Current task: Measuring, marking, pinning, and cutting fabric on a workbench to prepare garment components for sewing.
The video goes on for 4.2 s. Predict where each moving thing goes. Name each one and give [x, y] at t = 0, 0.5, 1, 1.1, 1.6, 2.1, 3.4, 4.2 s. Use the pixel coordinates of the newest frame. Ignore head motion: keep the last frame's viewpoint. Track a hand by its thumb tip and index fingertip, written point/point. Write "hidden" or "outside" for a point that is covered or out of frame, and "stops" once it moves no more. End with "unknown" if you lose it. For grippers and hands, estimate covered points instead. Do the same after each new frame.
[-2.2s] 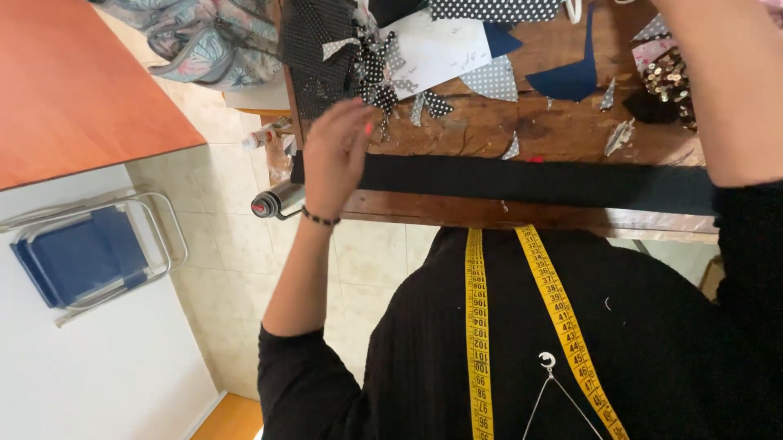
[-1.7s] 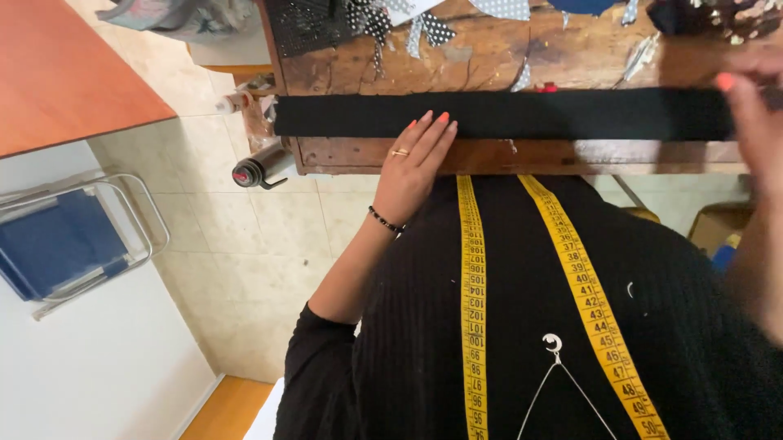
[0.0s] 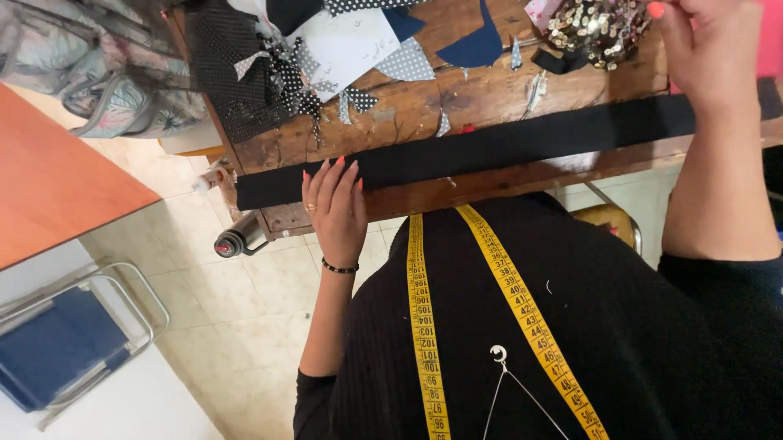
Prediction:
long black fabric strip: [538, 137] [538, 137] [538, 137] [538, 137] [538, 137] [538, 137] [443, 150] [448, 156]
straight sewing pin: hidden hidden hidden hidden hidden hidden [408, 196] [325, 202]
left hand: [353, 180]/[356, 166] [366, 180]/[370, 165] [535, 88]/[538, 27] [549, 76]/[554, 12] [545, 59]/[565, 6] [454, 145]/[453, 88] [245, 214]/[245, 217] [260, 205]/[261, 207]

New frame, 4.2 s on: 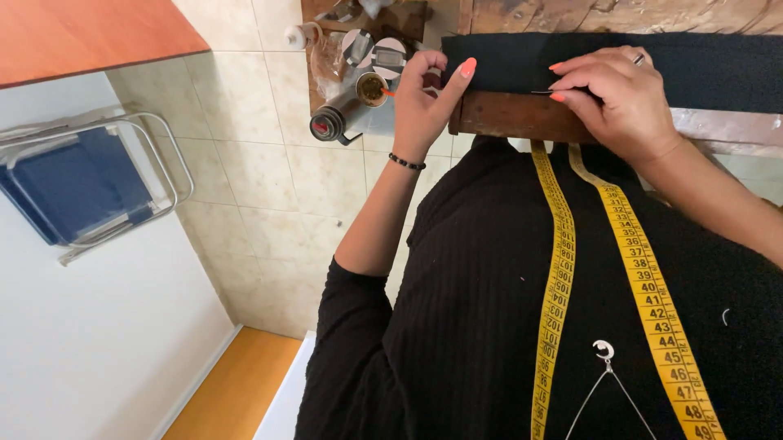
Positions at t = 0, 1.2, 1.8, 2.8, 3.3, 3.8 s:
long black fabric strip: [716, 73] [682, 77] [683, 74] [672, 80] [676, 79] [684, 80]
straight sewing pin: [541, 92] [500, 64] [499, 63] [496, 72] [495, 77] [487, 66]
left hand: [466, 68]/[449, 75] [477, 59]/[472, 49] [483, 67]/[472, 55] [490, 76]/[475, 68] [481, 74]/[464, 67] [489, 77]/[463, 63]
right hand: [557, 88]/[556, 88] [513, 68]/[524, 73] [507, 66]/[519, 73] [503, 76]/[515, 89] [503, 81]/[500, 83] [498, 80]/[504, 84]

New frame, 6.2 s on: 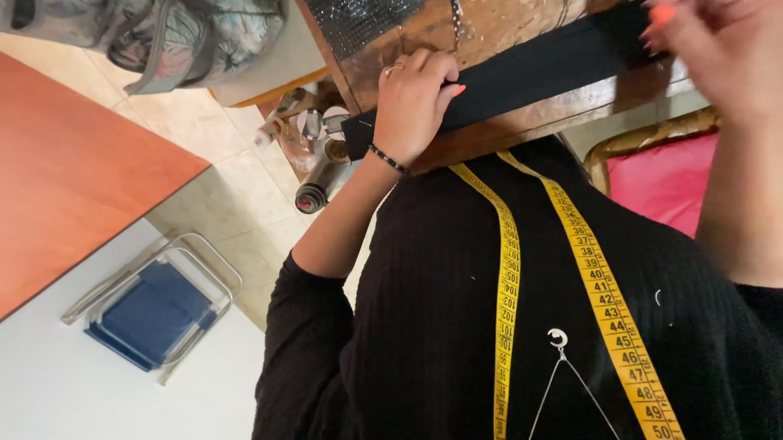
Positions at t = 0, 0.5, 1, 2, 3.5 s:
long black fabric strip: [599, 44] [573, 59] [560, 62] [558, 81] [554, 79]
straight sewing pin: hidden hidden hidden [476, 78] [471, 102]
left hand: [455, 86]/[447, 85] [449, 83]/[444, 88] [451, 81]/[442, 79] [464, 93]/[457, 77] [454, 98]/[458, 97]
right hand: [666, 14]/[658, 22] [606, 43]/[610, 35] [567, 50]/[571, 44] [479, 85]/[485, 89] [471, 109]/[481, 105]

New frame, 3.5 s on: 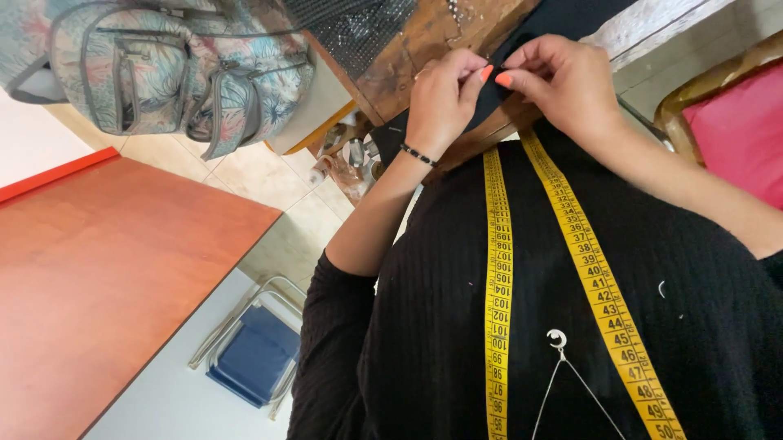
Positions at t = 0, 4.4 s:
long black fabric strip: [587, 15] outside
left hand: [481, 70]/[484, 69] outside

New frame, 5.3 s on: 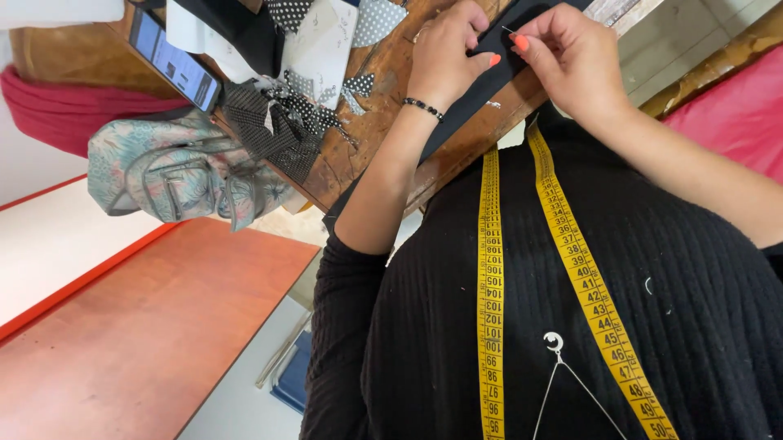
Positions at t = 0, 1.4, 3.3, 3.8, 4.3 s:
long black fabric strip: [532, 12] [541, 10] outside outside outside
left hand: [487, 53]/[480, 32] [494, 38]/[495, 32] outside outside outside
right hand: [518, 36]/[525, 41] [529, 54]/[531, 56] unknown

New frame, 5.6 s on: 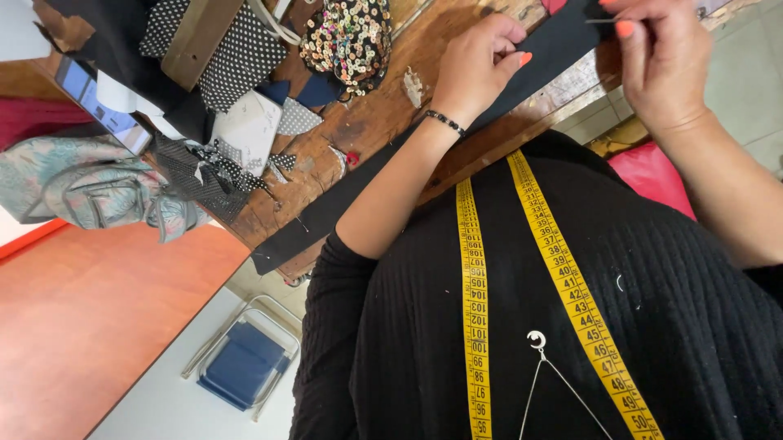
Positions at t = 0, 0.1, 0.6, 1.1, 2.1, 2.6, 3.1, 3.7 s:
long black fabric strip: [410, 141] [408, 141] [411, 142] [415, 140] [414, 143] [419, 137] [436, 127] [450, 123]
straight sewing pin: [599, 21] [600, 24] [546, 55] [550, 56] [547, 60] [550, 49] [552, 38] hidden
left hand: [518, 54]/[522, 39] [518, 54]/[522, 40] [525, 54]/[530, 58] [537, 54]/[537, 55] [537, 59]/[541, 58] [534, 66]/[556, 54] [530, 38]/[537, 3] [597, 114]/[616, 38]
right hand: [626, 18]/[624, 19] [626, 20]/[624, 23] [565, 51]/[573, 51] [560, 57]/[566, 56] [551, 66]/[554, 71] [570, 86]/[555, 32] outside outside

